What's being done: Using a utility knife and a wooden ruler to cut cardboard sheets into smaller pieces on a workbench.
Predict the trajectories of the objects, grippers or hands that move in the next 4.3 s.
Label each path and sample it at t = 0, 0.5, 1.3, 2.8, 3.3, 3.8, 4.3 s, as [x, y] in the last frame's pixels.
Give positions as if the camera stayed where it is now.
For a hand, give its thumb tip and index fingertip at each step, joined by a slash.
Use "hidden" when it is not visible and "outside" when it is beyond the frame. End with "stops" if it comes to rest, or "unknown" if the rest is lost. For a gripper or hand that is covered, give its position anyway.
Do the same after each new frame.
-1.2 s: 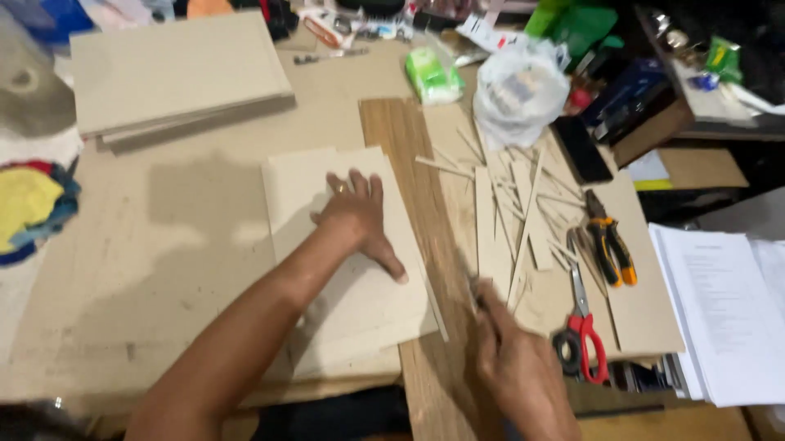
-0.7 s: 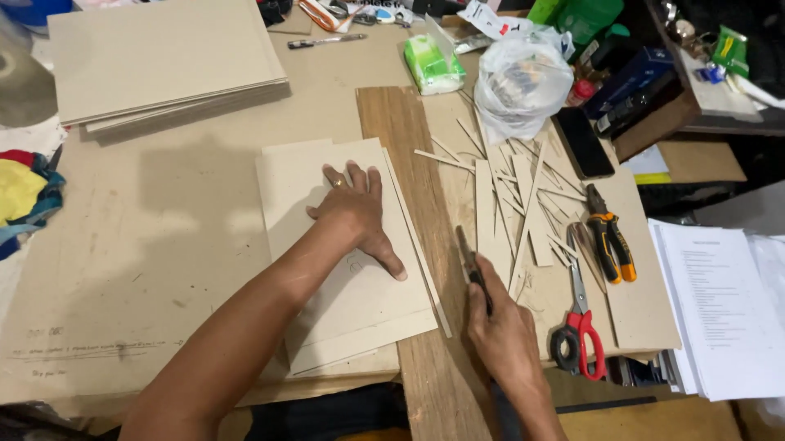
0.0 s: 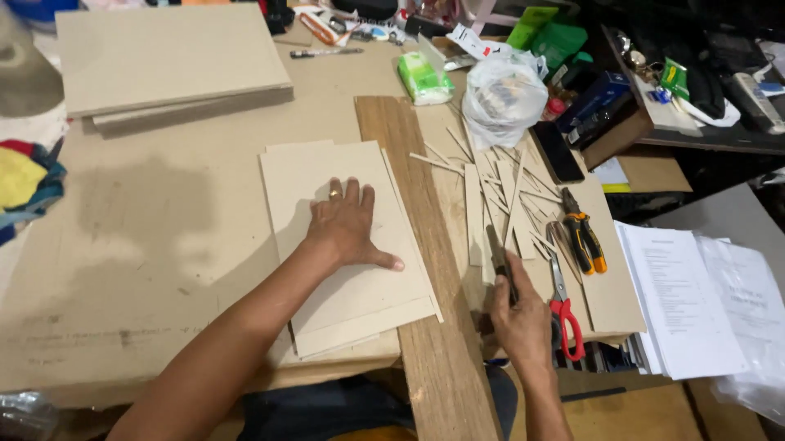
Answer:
grey utility knife: [500, 261] [500, 251] [460, 253] [522, 249] stops
long wooden plank ruler: [427, 257] [427, 257] [427, 257] [406, 213] [392, 218] [386, 212] [386, 212]
cardboard sheet marked SAMPLE: [345, 245] [345, 245] [345, 245] [327, 222] [327, 227] [320, 230] [336, 223]
left hand: [401, 270]/[368, 184] [395, 267]/[364, 208] [391, 263]/[365, 209] [355, 318]/[343, 259] [337, 326]/[326, 268] [343, 362]/[309, 298] [340, 359]/[304, 291]
right hand: [493, 281]/[501, 251] [486, 284]/[481, 251] [482, 261]/[486, 233] [456, 313]/[478, 285] [440, 331]/[455, 296] [376, 260]/[407, 226] [378, 240]/[407, 223]

